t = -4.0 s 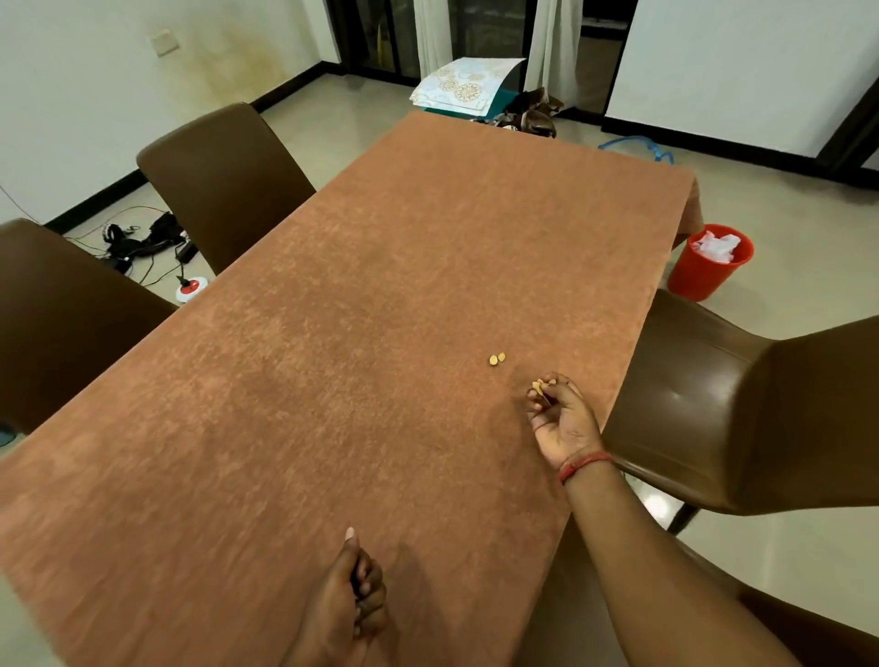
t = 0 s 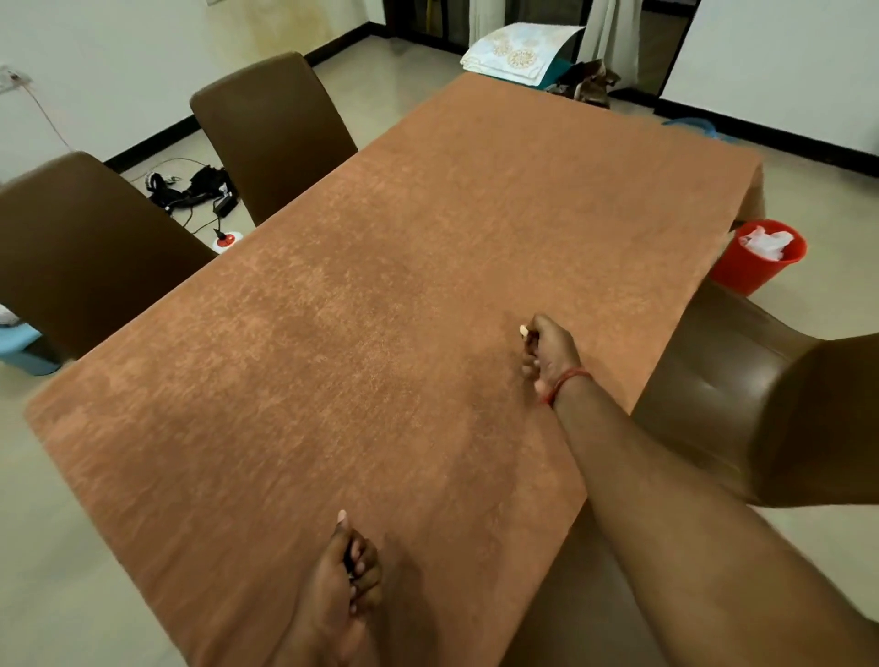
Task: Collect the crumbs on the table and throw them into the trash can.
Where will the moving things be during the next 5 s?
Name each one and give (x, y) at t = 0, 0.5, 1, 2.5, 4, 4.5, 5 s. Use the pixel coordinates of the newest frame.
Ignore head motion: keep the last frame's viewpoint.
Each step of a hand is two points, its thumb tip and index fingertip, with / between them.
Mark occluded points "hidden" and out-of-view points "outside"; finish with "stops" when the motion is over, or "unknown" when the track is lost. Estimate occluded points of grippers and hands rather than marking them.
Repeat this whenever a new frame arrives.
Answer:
yellow crumbs: hidden (492, 617) outside outside hidden hidden (793, 230)

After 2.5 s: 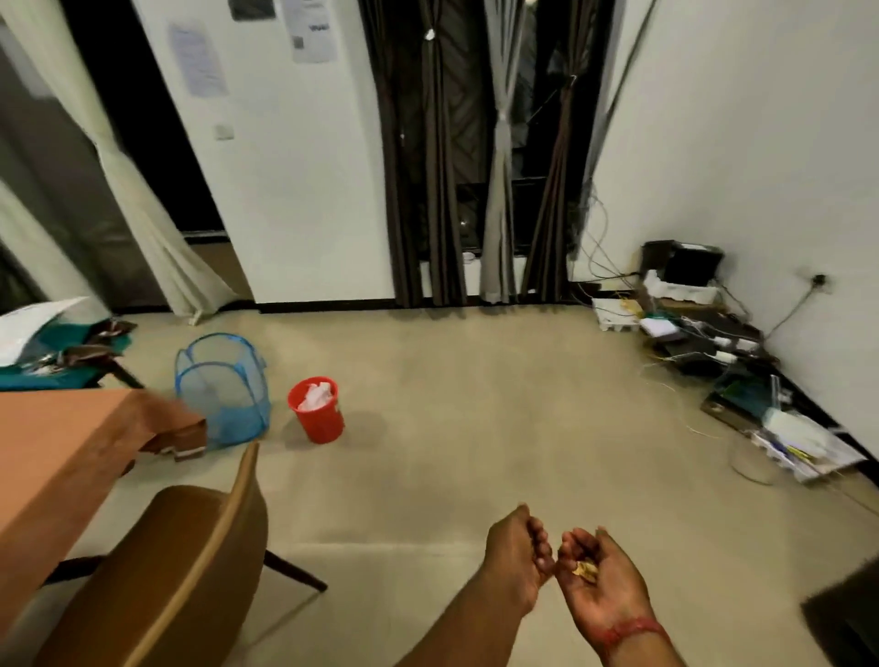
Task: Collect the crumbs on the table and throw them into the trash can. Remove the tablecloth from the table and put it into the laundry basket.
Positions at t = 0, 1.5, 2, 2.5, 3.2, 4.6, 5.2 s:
yellow crumbs: (585, 571) hidden hidden (309, 384) (309, 384) hidden hidden
left hand: (529, 507)/(539, 526) (297, 308)/(305, 313) (297, 376)/(306, 374) (296, 384)/(307, 389) (253, 247)/(238, 258) (95, 255)/(69, 261) (68, 283)/(62, 307)
right hand: (592, 529)/(575, 535) (298, 288)/(282, 312) (305, 380)/(305, 386) (314, 385)/(310, 391) (255, 265)/(254, 266) (98, 242)/(77, 244) (34, 290)/(7, 302)

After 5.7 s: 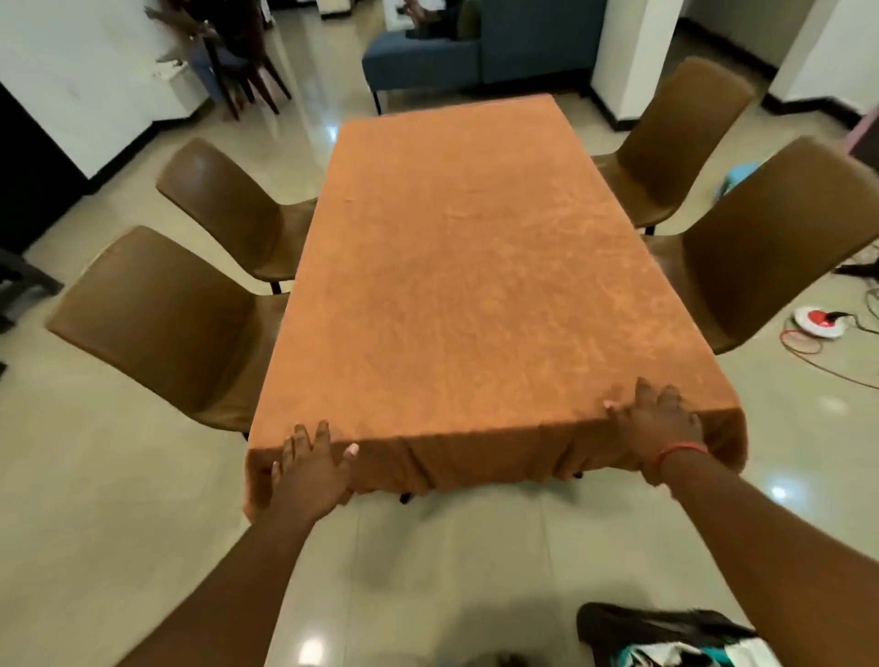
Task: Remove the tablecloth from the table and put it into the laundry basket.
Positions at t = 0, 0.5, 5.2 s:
left hand: (349, 444)/(320, 420) (390, 386)/(352, 378) unknown
right hand: (610, 401)/(642, 379) (560, 364)/(581, 342) unknown

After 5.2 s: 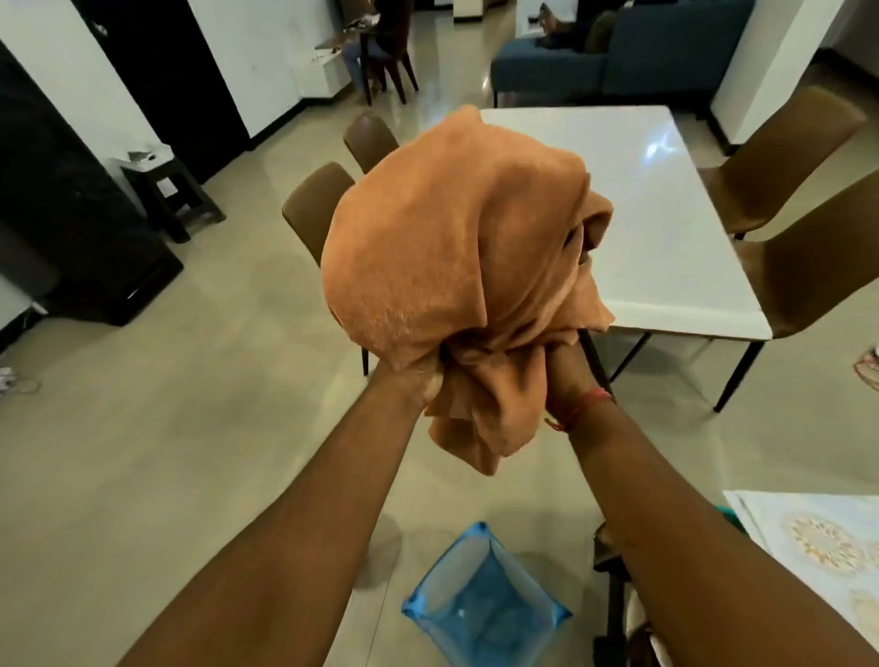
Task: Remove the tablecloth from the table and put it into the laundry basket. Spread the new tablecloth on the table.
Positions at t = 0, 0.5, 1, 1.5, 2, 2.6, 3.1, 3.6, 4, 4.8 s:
orange tablecloth: hidden hidden (480, 591) (497, 594) (486, 605) (446, 560) stops
blue mesh laundry basket: (485, 602) (485, 602) (485, 602) (485, 602) (485, 602) (485, 602) (460, 566) (443, 560) (437, 543) (437, 543)

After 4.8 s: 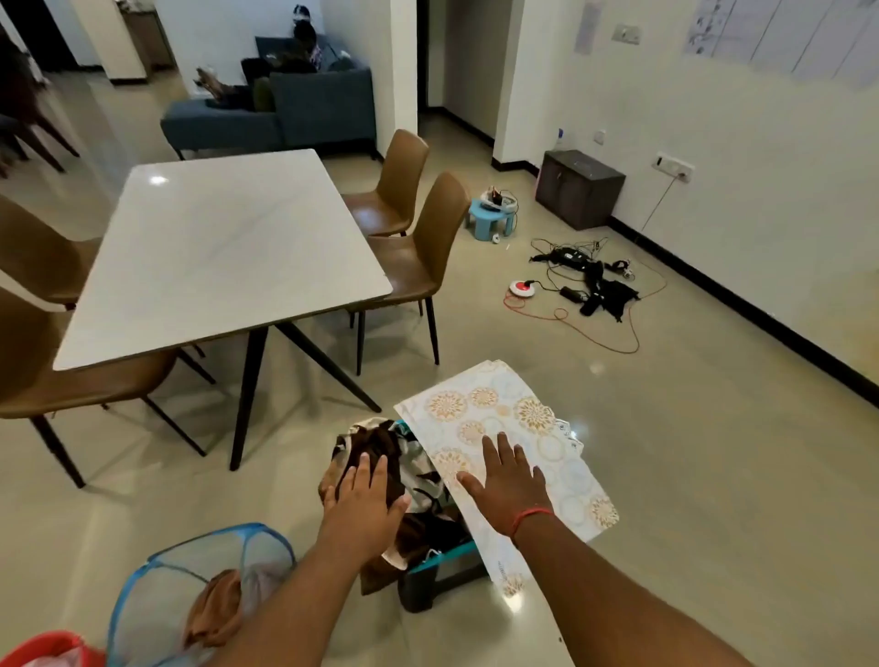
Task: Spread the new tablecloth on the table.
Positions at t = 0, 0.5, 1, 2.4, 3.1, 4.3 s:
white patterned placemats: (505, 461) (493, 469) (503, 478) (547, 325) (551, 230) (348, 225)
left hand: (404, 490)/(381, 453) (449, 471)/(428, 477) (464, 474)/(453, 484) (545, 292)/(539, 283) (551, 220)/(550, 212) (344, 213)/(332, 204)
right hand: (464, 470)/(488, 435) (545, 459)/(564, 446) (564, 441)/(572, 433) (616, 300)/(613, 297) (610, 211)/(606, 205) (370, 185)/(362, 185)

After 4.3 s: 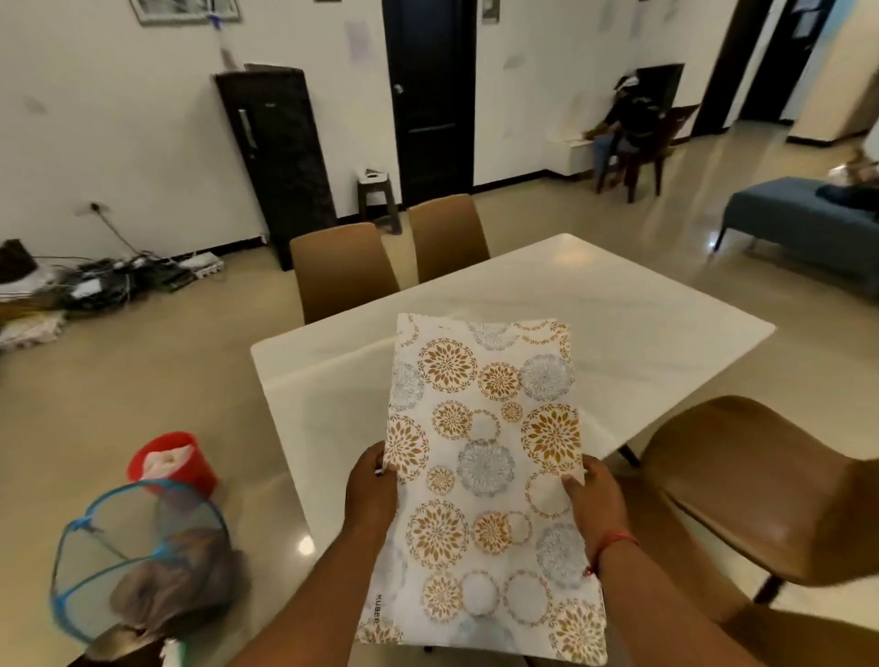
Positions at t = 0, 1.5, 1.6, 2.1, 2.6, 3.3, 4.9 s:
white patterned placemats: (483, 474) (427, 412) (396, 433) (179, 609) outside outside outside
brown and white patterned tablecloth: (130, 649) (130, 649) (130, 649) (130, 649) (130, 649) (130, 649) outside
left hand: (390, 471)/(399, 444) (323, 492)/(318, 469) (292, 535)/(282, 511) outside outside outside outside
right hand: (564, 473)/(567, 456) (473, 456)/(486, 446) (450, 471)/(461, 458) (272, 597)/(278, 570) outside outside (39, 602)/(27, 609)

